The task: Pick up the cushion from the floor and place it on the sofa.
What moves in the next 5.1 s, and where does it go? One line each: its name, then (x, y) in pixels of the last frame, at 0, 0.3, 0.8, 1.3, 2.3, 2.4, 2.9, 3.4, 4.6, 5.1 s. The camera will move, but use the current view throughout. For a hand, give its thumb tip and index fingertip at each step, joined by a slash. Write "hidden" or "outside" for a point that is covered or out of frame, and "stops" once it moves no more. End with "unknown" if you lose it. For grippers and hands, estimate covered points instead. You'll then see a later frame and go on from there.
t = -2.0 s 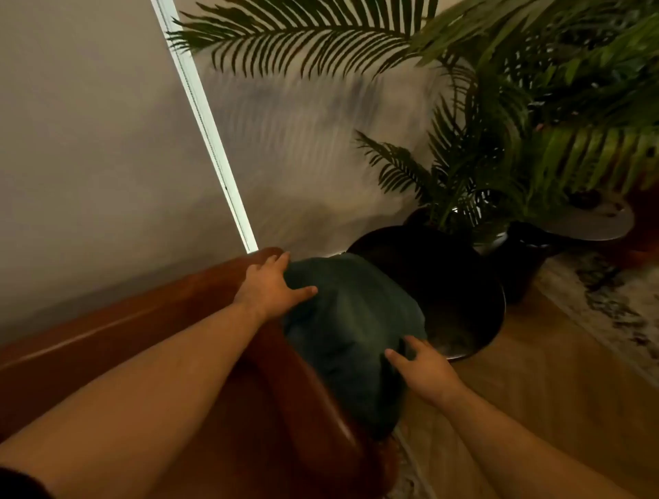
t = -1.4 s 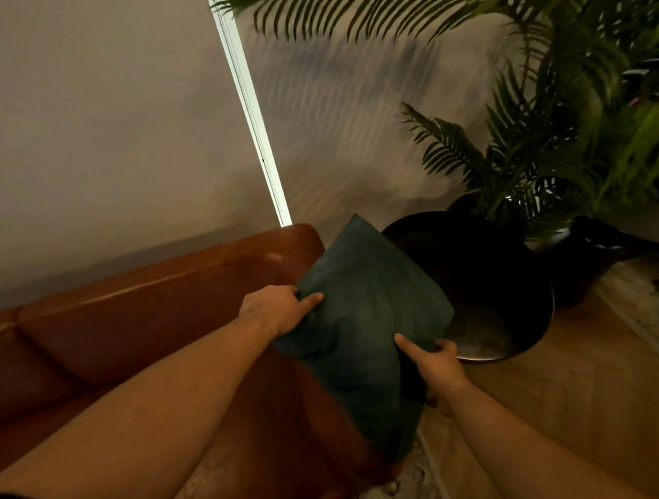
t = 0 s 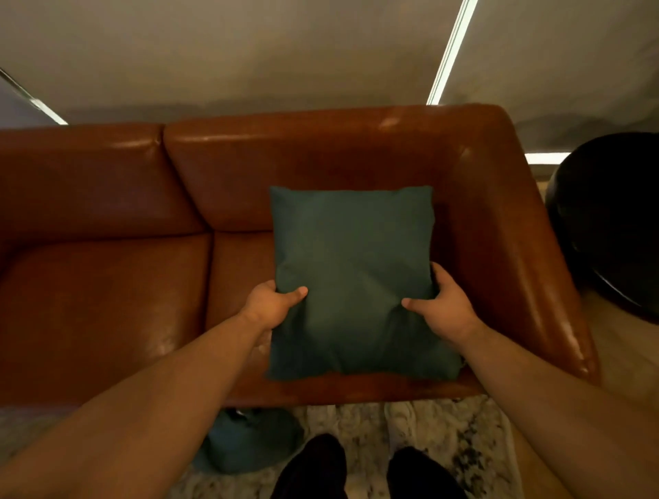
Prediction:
green square cushion: (355, 283) (359, 293) (359, 302) (364, 290) stops
green square cushion with zipper: (250, 439) (250, 439) (250, 439) (250, 439) (250, 439) (250, 439) (250, 439) (250, 439) (229, 434) (215, 453)
left hand: (305, 290)/(297, 288) (315, 302)/(308, 300) (317, 317)/(308, 312) (308, 314)/(293, 302) outside outside outside outside (188, 455)/(171, 431) (171, 474)/(159, 447)
right hand: (399, 302)/(422, 264) (397, 308)/(410, 276) (393, 315)/(408, 284) (402, 288)/(412, 253) outside outside outside outside (238, 450)/(263, 417) (235, 458)/(257, 434)

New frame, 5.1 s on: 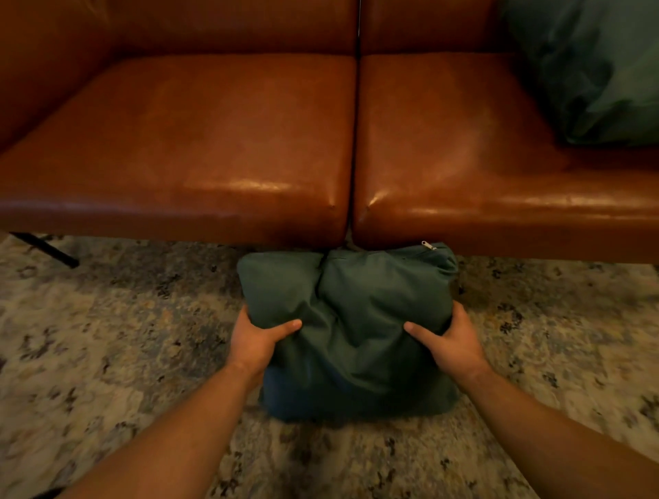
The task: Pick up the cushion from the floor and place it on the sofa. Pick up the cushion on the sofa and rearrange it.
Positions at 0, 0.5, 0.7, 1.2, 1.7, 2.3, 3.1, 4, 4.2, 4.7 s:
green square cushion with zipper: (352, 331) (321, 205) outside outside outside (381, 39) outside stops
left hand: (304, 321)/(269, 301) (110, 76)/(62, 71) unknown
right hand: (404, 325)/(432, 300) (488, 45)/(548, 43) unknown

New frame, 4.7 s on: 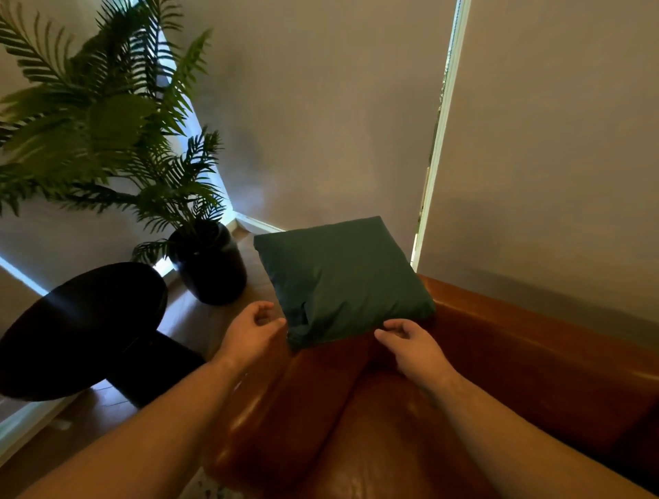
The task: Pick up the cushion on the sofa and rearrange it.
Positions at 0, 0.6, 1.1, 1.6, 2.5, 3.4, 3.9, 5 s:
green square cushion: (342, 280) (338, 278) (339, 289) (347, 342) (421, 459) (406, 465) (466, 417) (466, 417)
left hand: (282, 319)/(276, 306) (306, 246)/(298, 230) (310, 263)/(295, 248) (314, 303)/(305, 310) (380, 445)/(379, 434) (380, 460)/(386, 435) (427, 420)/(433, 410) unknown
right hand: (376, 330)/(382, 324) (353, 292)/(370, 307) (346, 300)/(366, 322) (389, 358)/(406, 343) outside/(501, 479) outside/(467, 486) (523, 491)/(529, 482) unknown

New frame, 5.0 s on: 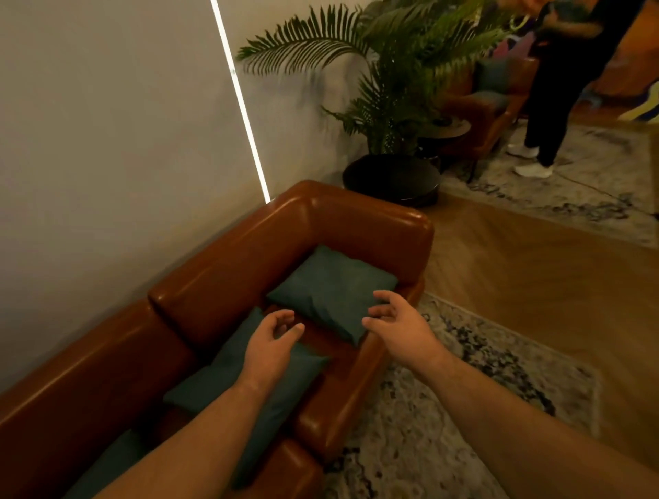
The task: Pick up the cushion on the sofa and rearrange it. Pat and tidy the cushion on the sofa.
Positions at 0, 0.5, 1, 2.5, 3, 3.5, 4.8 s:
left hand: (301, 327)/(296, 316) (318, 275)/(314, 270) (333, 257)/(327, 256) (308, 276)/(291, 300) (281, 285)/(282, 296) (269, 289)/(265, 294) (334, 279)/(311, 277)
right hand: (363, 315)/(373, 291) (378, 264)/(384, 251) (382, 242)/(380, 231) (325, 289)/(309, 274) (328, 295)/(314, 279) (323, 294)/(311, 279) (326, 264)/(329, 274)

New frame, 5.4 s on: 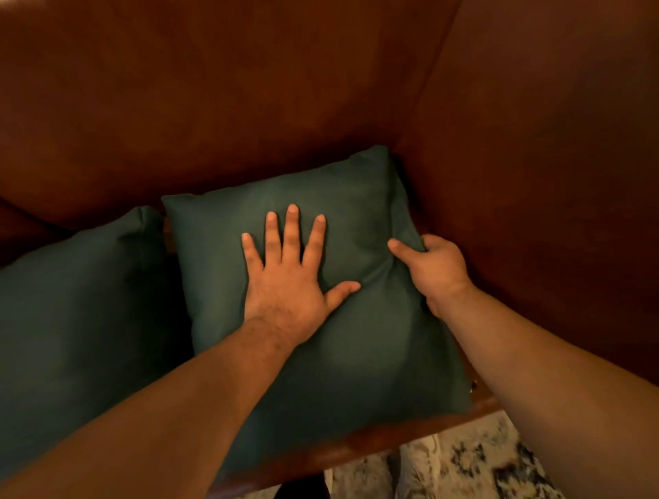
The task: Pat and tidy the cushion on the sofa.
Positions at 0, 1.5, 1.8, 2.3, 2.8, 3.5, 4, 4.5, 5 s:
green square cushion: (314, 303) (316, 301) (313, 301) (312, 308) (304, 312) (297, 313) (296, 310) (308, 305) (317, 310)
left hand: (356, 278)/(316, 217) (394, 344)/(365, 285) (314, 384)/(243, 336) (250, 370)/(253, 355) (220, 369)/(241, 365) (250, 410)/(238, 386) (223, 301)/(200, 288) (215, 280)/(215, 290) (296, 277)/(262, 232)
right hand: (388, 238)/(393, 245) (447, 321)/(442, 334) (445, 326)/(443, 310) (350, 351)/(353, 291) (259, 351)/(262, 284) (209, 304)/(218, 235) (227, 267)/(236, 213) (264, 254)/(275, 190) (342, 233)/(378, 186)

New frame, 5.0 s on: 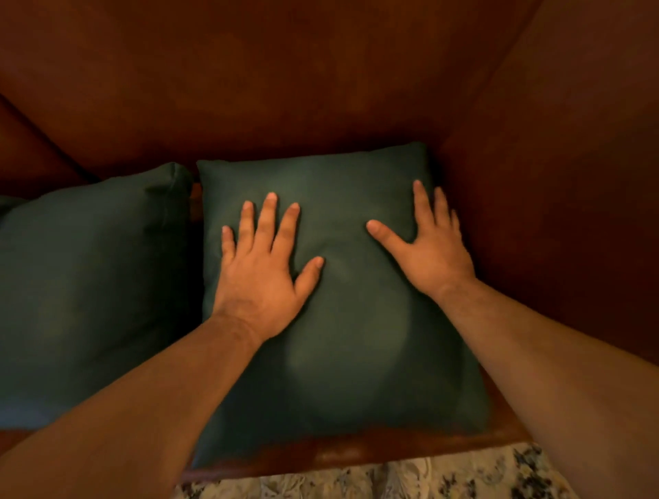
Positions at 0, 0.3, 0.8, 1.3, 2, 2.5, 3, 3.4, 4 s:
green square cushion: (332, 298) (340, 293) (337, 282) (334, 283) (338, 301) (327, 289) (295, 299) (299, 300) (287, 301)
left hand: (316, 259)/(289, 208) (372, 278)/(362, 224) (416, 295)/(390, 235) (454, 352)/(423, 282) (368, 333)/(358, 276) (215, 306)/(233, 319) (207, 321)/(227, 325) (209, 327)/(220, 324) (17, 307)/(17, 282)
right hand: (372, 221)/(417, 181) (407, 234)/(446, 203) (452, 305)/(433, 314) (460, 339)/(446, 355) (393, 386)/(400, 327) (333, 375)/(355, 328) (253, 280)/(281, 224) (254, 278)/(283, 226) (253, 292)/(256, 231)

